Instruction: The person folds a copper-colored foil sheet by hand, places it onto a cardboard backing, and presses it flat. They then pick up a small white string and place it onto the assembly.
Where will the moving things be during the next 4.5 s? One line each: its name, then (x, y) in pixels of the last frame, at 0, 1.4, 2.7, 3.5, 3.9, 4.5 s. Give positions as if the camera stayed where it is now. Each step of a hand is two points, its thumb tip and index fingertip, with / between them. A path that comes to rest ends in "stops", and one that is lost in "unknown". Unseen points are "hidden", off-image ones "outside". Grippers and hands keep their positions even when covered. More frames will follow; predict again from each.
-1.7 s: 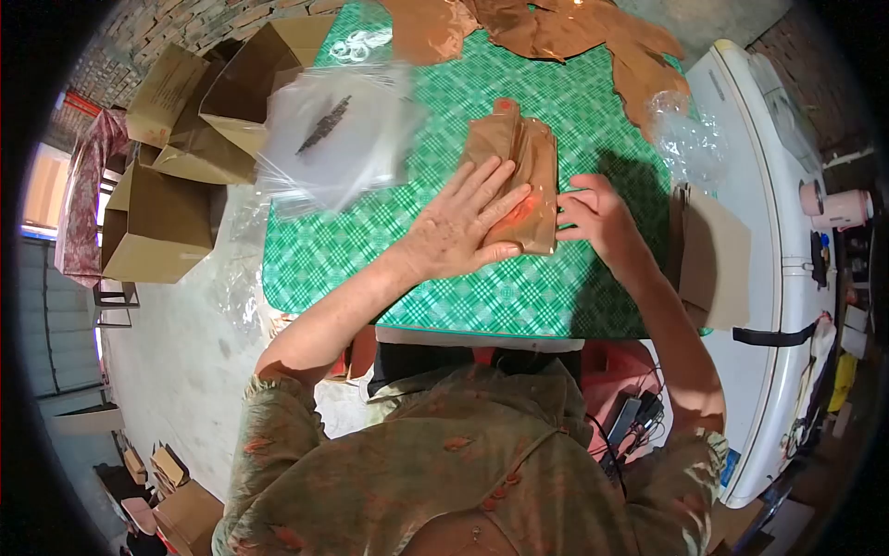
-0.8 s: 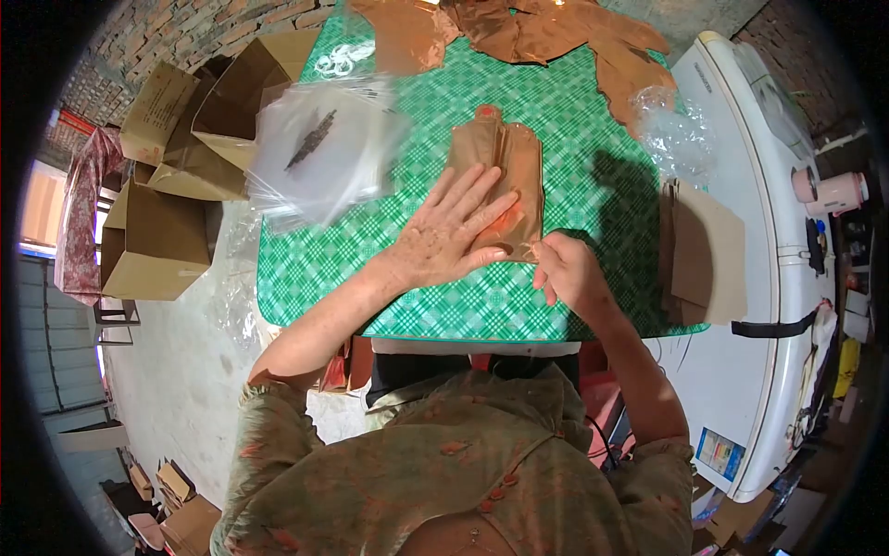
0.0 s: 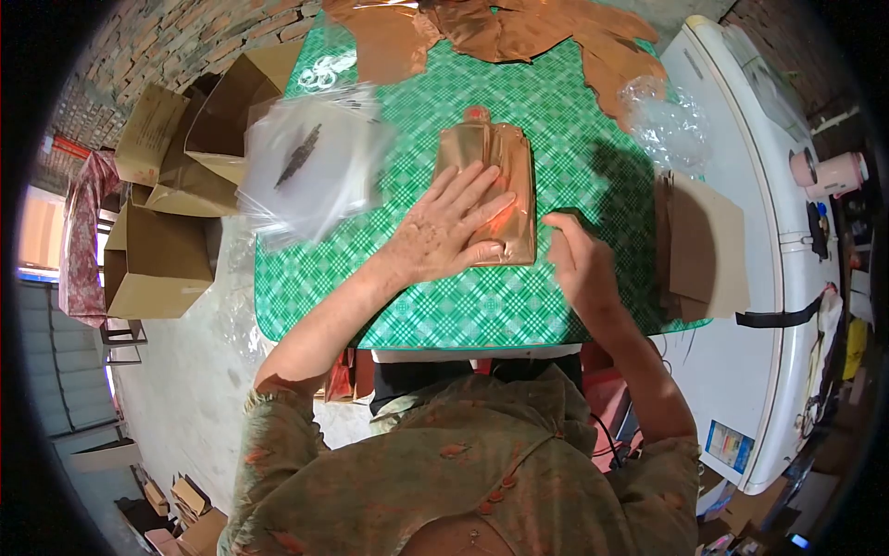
right hand: (552, 235)/(547, 222) (529, 253)/(523, 214) (537, 197)/(541, 174) (522, 158)/(525, 151) (522, 156)/(526, 144) (540, 240)/(532, 221)

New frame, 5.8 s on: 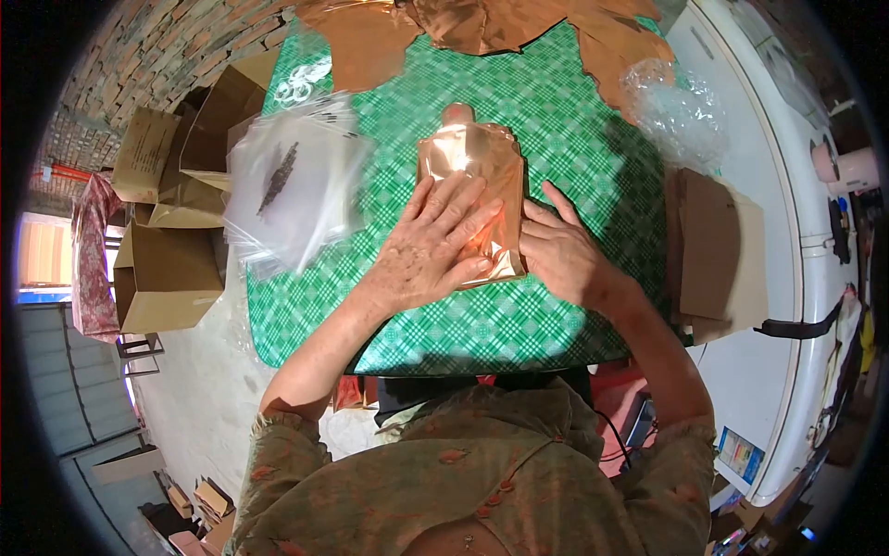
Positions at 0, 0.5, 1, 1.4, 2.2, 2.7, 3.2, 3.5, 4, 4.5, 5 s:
right hand: (520, 253)/(498, 234) (528, 243)/(516, 229) (524, 207)/(522, 195) (511, 190)/(515, 179) (497, 161)/(510, 157) (510, 146)/(529, 151) (498, 150)/(517, 158) (499, 151)/(511, 150) (480, 180)/(486, 143) (440, 250)/(462, 174) (452, 251)/(487, 178)

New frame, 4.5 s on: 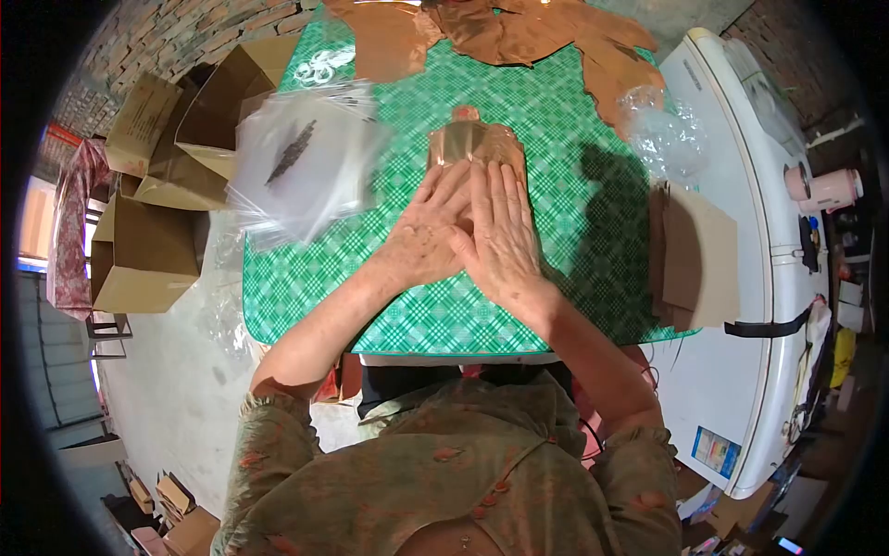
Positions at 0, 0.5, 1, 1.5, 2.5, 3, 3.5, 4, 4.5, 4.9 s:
folded copper foil balloon: (478, 195) (476, 192) (472, 190) (473, 191) (470, 194) (476, 192) (475, 188) (483, 150) (516, 309) (490, 327)
left hand: (477, 239)/(495, 189) (480, 237)/(494, 182) (480, 232)/(485, 171) (483, 196)/(486, 155) (486, 198)/(487, 154) (485, 199)/(488, 152) (483, 198)/(486, 143) (442, 160)/(371, 72) (455, 366)/(476, 335) (481, 319)/(501, 262)
right hand: (448, 234)/(478, 165) (459, 236)/(497, 172) (465, 233)/(499, 176) (464, 229)/(499, 176) (489, 274)/(506, 223) (500, 169)/(508, 150) (494, 143)/(507, 136) (534, 160)/(537, 148) (545, 350)/(527, 332) (532, 357)/(506, 345)

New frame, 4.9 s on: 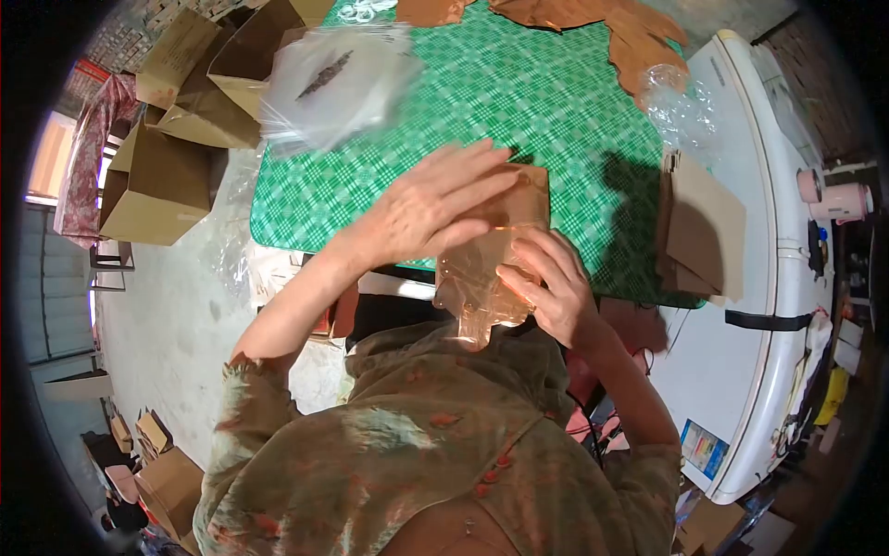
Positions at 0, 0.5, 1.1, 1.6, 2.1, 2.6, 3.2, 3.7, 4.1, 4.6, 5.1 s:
folded copper foil balloon: (492, 250) (496, 243) (494, 246) (496, 246) (494, 241) (495, 236) (493, 229) (492, 205) (493, 200) stops
left hand: (484, 229)/(510, 174) (504, 216)/(528, 172) (502, 215)/(526, 174) (503, 215)/(525, 176) (433, 265)/(466, 211) (433, 282)/(459, 251) (433, 275)/(451, 246) (445, 247)/(436, 236) (445, 225)/(436, 225) (446, 226)/(436, 224) (479, 239)/(469, 187)
right hand: (530, 290)/(505, 268) (530, 286)/(507, 256) (524, 247)/(535, 184) (538, 294)/(525, 271) (529, 293)/(520, 272) (534, 290)/(522, 269) (543, 278)/(531, 259) (540, 246)/(542, 244) (539, 228)/(544, 229) (536, 225)/(546, 204) (539, 224)/(546, 201)

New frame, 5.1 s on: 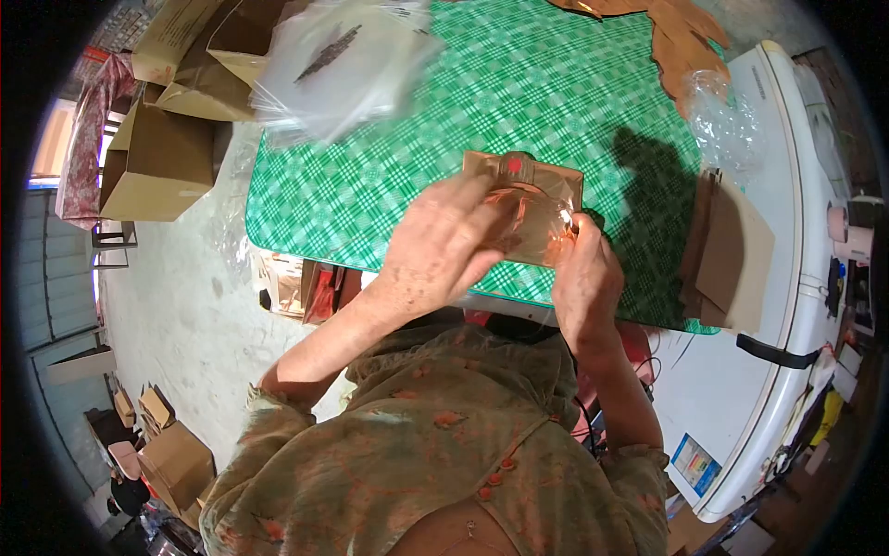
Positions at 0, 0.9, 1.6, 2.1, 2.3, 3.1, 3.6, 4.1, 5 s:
left hand: (501, 259)/(494, 201) (515, 277)/(539, 206) unknown
right hand: (566, 239)/(577, 215) (586, 259)/(592, 240) (574, 235)/(580, 226) (561, 237)/(568, 229) (561, 235)/(568, 232) (563, 233)/(570, 210) (561, 230)/(571, 204) (553, 228)/(568, 194) (564, 260)/(574, 230)

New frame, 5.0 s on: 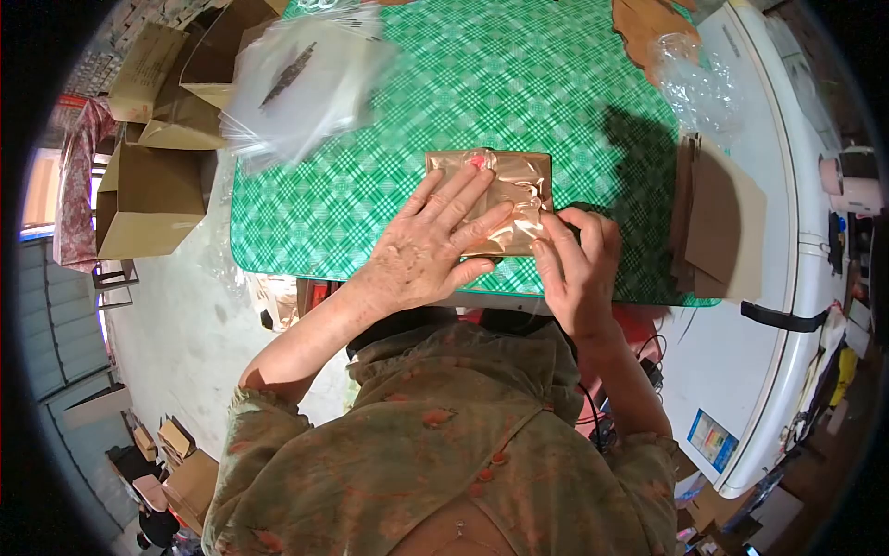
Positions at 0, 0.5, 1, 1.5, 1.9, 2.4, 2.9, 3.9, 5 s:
right hand: (542, 247)/(547, 215) (526, 214)/(539, 215) (526, 209)/(539, 207) (527, 206)/(538, 187) (529, 210)/(537, 198) (534, 205)/(537, 202) (534, 206)/(538, 204) (532, 208)/(536, 205) (524, 205)/(534, 197)

